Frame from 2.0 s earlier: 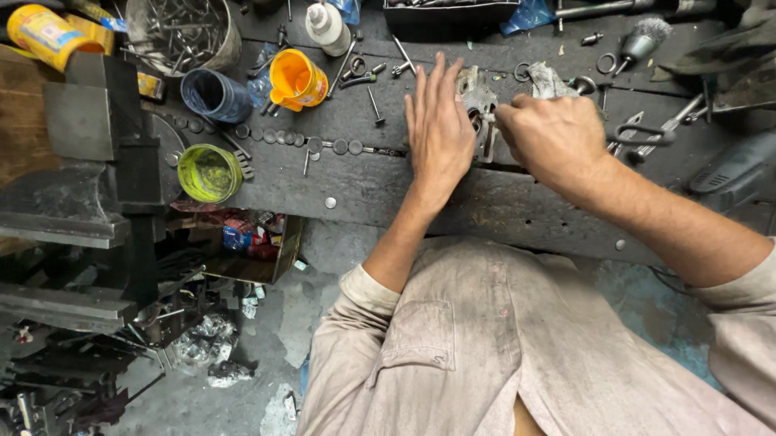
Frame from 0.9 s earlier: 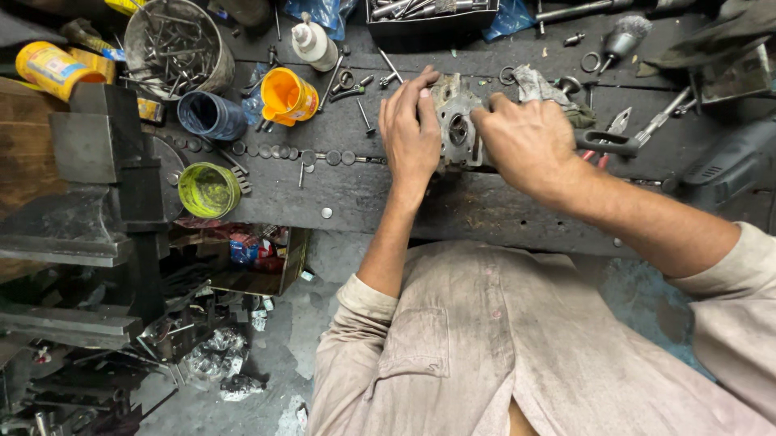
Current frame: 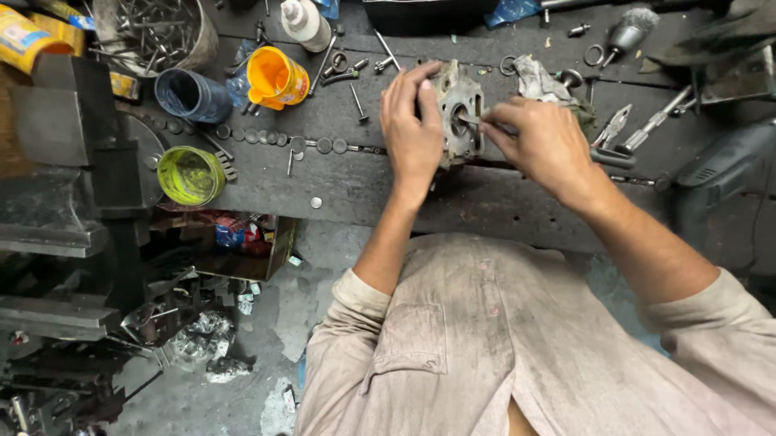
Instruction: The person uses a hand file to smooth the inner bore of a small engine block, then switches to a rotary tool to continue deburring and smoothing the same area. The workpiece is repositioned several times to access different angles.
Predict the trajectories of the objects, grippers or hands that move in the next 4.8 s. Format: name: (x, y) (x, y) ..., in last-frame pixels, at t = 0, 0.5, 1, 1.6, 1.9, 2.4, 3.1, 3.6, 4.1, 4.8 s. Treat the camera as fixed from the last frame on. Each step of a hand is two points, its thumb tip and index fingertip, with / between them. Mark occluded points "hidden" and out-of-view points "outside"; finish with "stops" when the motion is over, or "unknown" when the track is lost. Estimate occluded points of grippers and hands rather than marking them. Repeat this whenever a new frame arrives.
small metal engine block: (456, 115) (456, 116) (452, 114) (451, 115) (453, 115) (455, 116) (447, 118) (436, 114) (450, 132) (448, 134)
hand file with dark handle: (546, 142) (551, 113) (569, 102) (561, 93) (557, 77) (559, 114) (548, 151) (544, 148) (548, 152) (541, 117)
left hand: (423, 86)/(429, 66) (424, 87)/(431, 69) (421, 83)/(428, 65) (420, 84)/(426, 67) (421, 83)/(427, 67) (422, 84)/(428, 70) (416, 85)/(419, 71) (436, 188)/(416, 177) (412, 106)/(418, 90) (423, 95)/(430, 81)
right hand: (483, 130)/(490, 121) (480, 130)/(487, 119) (479, 129)/(484, 113) (475, 124)/(481, 110) (473, 124)/(477, 107) (478, 127)/(485, 113) (479, 154)/(483, 143) (506, 153)/(504, 140) (487, 154)/(491, 140) (464, 132)/(471, 119)

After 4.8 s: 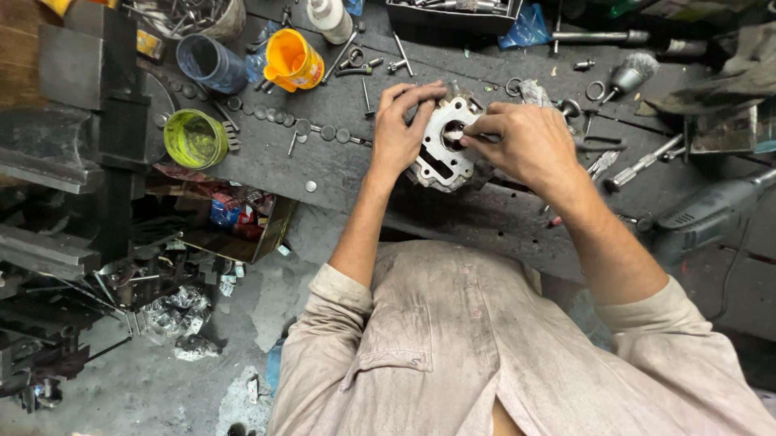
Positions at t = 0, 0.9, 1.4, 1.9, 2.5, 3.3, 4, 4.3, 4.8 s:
small metal engine block: (449, 143) (448, 145) (451, 145) (448, 145) (450, 143) (450, 155) (450, 166) stops
hand file with dark handle: (537, 139) (538, 143) (543, 139) (539, 163) (544, 127) (587, 143) (524, 188) (528, 196) (533, 187)
left hand: (431, 102)/(440, 90) (436, 99)/(439, 80) (444, 99)/(451, 84) (446, 96)/(452, 82) (446, 97)/(454, 83) (441, 216)/(436, 197) (425, 125)/(433, 114) (417, 139)/(424, 130) (414, 136)/(421, 128)
right hand: (463, 142)/(472, 132) (461, 144)/(469, 134) (464, 142)/(475, 131) (462, 156)/(474, 150) (470, 149)/(476, 137) (527, 128)/(533, 114) (458, 175)/(464, 165) (462, 180)/(470, 174) (459, 178)/(469, 173)

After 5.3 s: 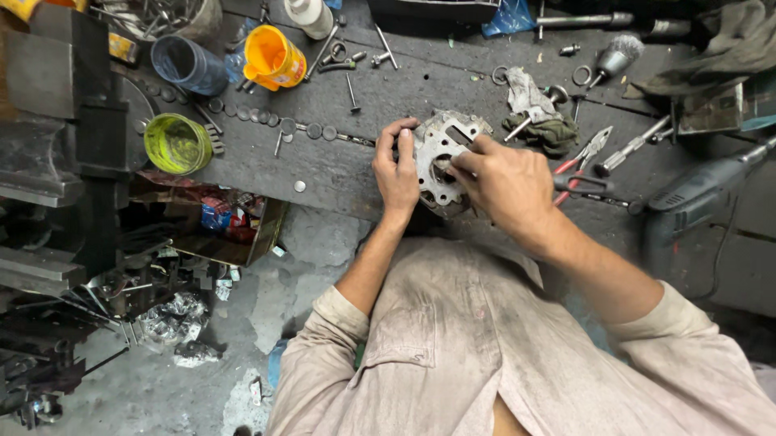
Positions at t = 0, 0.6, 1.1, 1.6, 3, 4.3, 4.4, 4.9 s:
small metal engine block: (446, 162) (449, 161) (448, 161) (451, 160) (433, 185) (438, 186) stops
hand file with dark handle: (526, 177) (524, 169) (528, 158) (529, 169) (525, 196) (525, 168) (530, 165) (572, 135)
left hand: (403, 133)/(410, 124) (406, 131)/(413, 122) (406, 132)/(414, 121) (407, 131)/(415, 121) (406, 150)/(408, 139) (406, 148)/(415, 141) (406, 148)/(415, 141) (417, 156)/(405, 140)
right hand: (450, 179)/(458, 174) (453, 184)/(457, 173) (454, 180)/(462, 169) (455, 182)/(462, 166) (465, 205)/(457, 195) (456, 189)/(466, 185) (455, 194)/(466, 187) (484, 145)/(494, 132)

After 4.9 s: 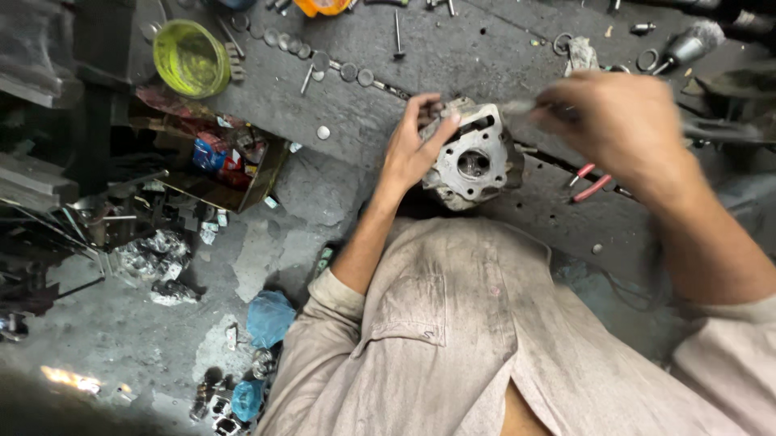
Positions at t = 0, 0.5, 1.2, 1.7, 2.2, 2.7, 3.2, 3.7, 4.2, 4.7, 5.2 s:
small metal engine block: (472, 155) (488, 149) (516, 100) (516, 97) (519, 97) (527, 89) stops
hand file with dark handle: (630, 119) (621, 182) (634, 109) (633, 102) (644, 94) (654, 76) (647, 91) (655, 88) (659, 80) (658, 65) (542, 139)
left hand: (452, 117)/(439, 98) (489, 115)/(470, 57) (495, 81)/(477, 45) (497, 78)/(475, 41) (500, 74)/(479, 37) (516, 56)/(502, 16) (518, 57)/(500, 17) (521, 53)/(504, 14) (520, 53)/(502, 15) (517, 51)/(502, 15) (536, 188)/(545, 150)
right hand: (532, 116)/(544, 103) (578, 170)/(580, 159) (553, 102)/(561, 96) (551, 118)/(556, 109) (553, 112)/(558, 97) (559, 101)/(562, 85) (549, 99)/(584, 92) (550, 100)/(570, 92) (554, 103)/(577, 94) (553, 94)/(576, 78) (569, 127)/(556, 92)

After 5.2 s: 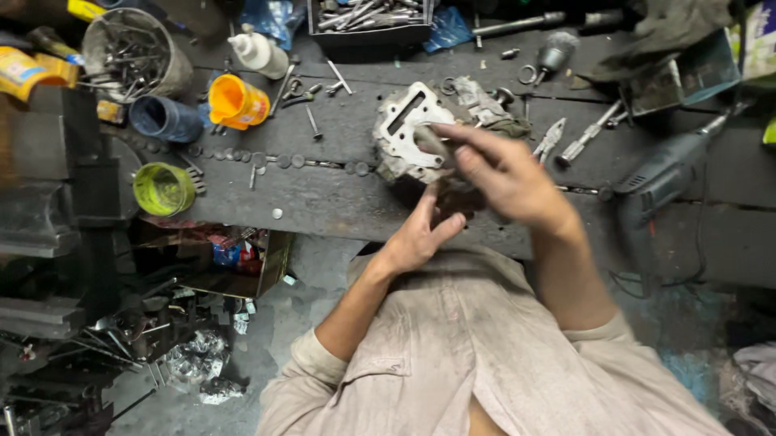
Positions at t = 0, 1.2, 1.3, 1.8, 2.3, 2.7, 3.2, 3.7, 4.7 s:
small metal engine block: (415, 136) (418, 143) (424, 145) (441, 144) (452, 142) (455, 148) (460, 153) (456, 157) (461, 163)
hand file with dark handle: (467, 167) (329, 100) stops
gray electric rotary tool: (661, 176) (688, 208) (702, 237) (632, 243) (559, 207) (574, 188) (572, 180) (551, 154) (539, 233)
left hand: (460, 213)/(460, 177) (421, 94)/(428, 89) (411, 99)/(414, 87) (372, 118)/(380, 102) (403, 67)/(452, 78) (399, 66)/(467, 81) (402, 82)/(466, 89) (442, 88)/(467, 92) (450, 123)/(459, 101)
right hand: (459, 156)/(441, 131) (654, 273)/(682, 248) (670, 316)/(680, 293) (632, 336)/(630, 293) (591, 287)/(591, 237) (638, 270)/(608, 182) (640, 252)/(598, 160) (667, 166)/(584, 108) (620, 309)/(577, 209)

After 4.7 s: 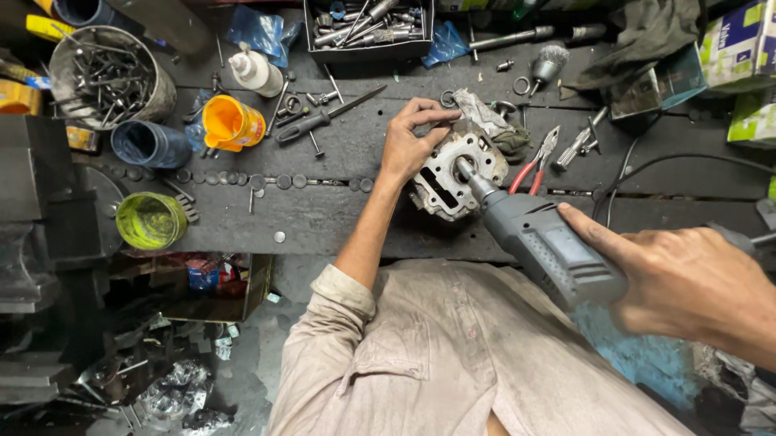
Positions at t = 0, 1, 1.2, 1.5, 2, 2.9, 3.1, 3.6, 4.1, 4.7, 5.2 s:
small metal engine block: (457, 173) (458, 164) (461, 165) stops
gray electric rotary tool: (543, 240) (581, 221) (584, 210) (583, 183) (589, 133) (612, 207) (609, 200) (604, 188) (666, 151) (606, 215) (580, 200)
left hand: (446, 135)/(454, 113) (458, 205)/(403, 147) (462, 208)/(410, 147) (462, 205)/(418, 146) (459, 202)/(425, 143) (458, 200)/(410, 153) (463, 202)/(427, 165) (462, 199)/(428, 162) (453, 197)/(426, 146) (450, 208)/(432, 138) (448, 202)/(429, 134)
right hand: (625, 307)/(577, 215) (641, 288)/(613, 198) (655, 279)/(614, 183) (672, 218)/(598, 142) (700, 160)/(583, 106) (684, 269)/(639, 178) (679, 263)/(629, 170) (676, 244)/(623, 148) (728, 225)/(682, 140) (680, 283)/(637, 191) (639, 264)/(595, 160)

